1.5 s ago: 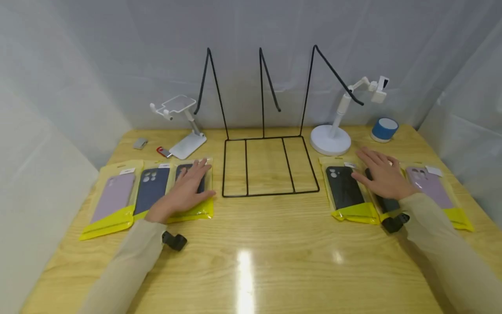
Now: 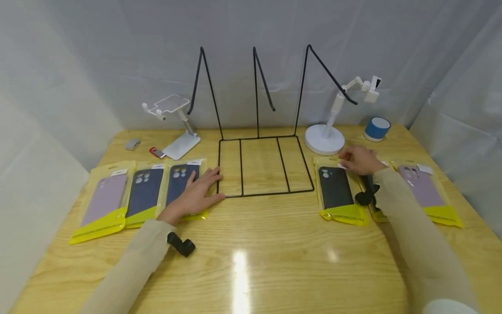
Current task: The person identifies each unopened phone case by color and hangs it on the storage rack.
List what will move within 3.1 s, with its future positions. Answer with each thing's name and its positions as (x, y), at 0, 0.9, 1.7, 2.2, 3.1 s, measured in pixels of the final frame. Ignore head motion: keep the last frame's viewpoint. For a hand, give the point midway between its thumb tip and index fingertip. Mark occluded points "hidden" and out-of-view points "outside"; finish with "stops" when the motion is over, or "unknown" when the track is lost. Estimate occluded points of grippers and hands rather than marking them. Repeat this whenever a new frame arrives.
black phone case in yellow package: (337, 189) (329, 193) (323, 186) (327, 170) (338, 144)
right hand: (331, 161) (323, 156) (325, 147) (336, 138) (360, 100)

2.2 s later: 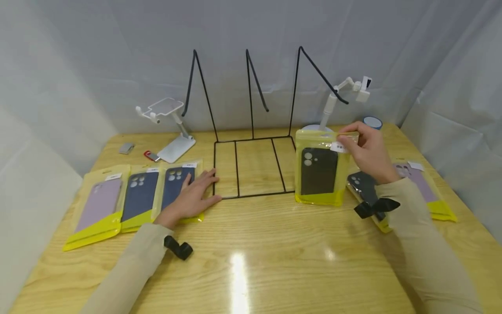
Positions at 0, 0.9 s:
black phone case in yellow package: (321, 169) (330, 143)
right hand: (329, 137) (350, 100)

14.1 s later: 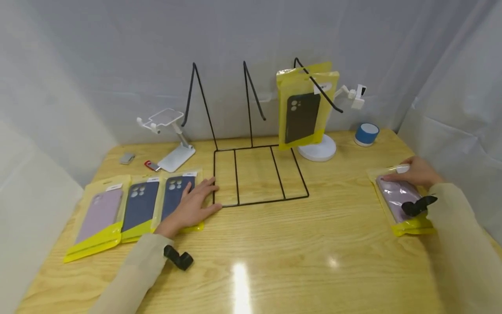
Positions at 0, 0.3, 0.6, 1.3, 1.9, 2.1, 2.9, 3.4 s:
purple phone case in yellow package: (401, 199) (385, 195) (374, 198) (336, 202) (294, 183) (280, 177) (262, 154) (254, 128)
right hand: (384, 170) (373, 161) (355, 160) (330, 157) (298, 146) (286, 135) (268, 112) (259, 95)

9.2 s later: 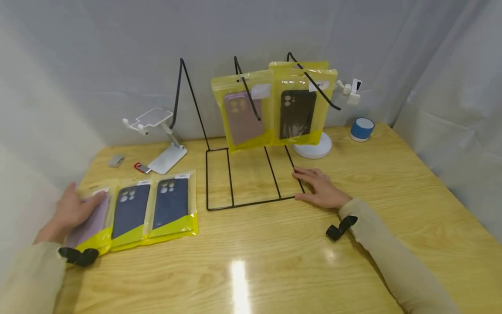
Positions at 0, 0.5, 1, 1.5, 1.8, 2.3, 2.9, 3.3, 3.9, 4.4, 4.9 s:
purple phone case in yellow package: (89, 222) (86, 223) (83, 226) (79, 229) (91, 224) (138, 213) (207, 207) (245, 189) (263, 166) (259, 157) (255, 139)
left hand: (88, 186) (78, 195) (79, 195) (78, 186) (81, 176) (128, 171) (190, 163) (224, 146) (239, 121) (236, 113) (231, 98)

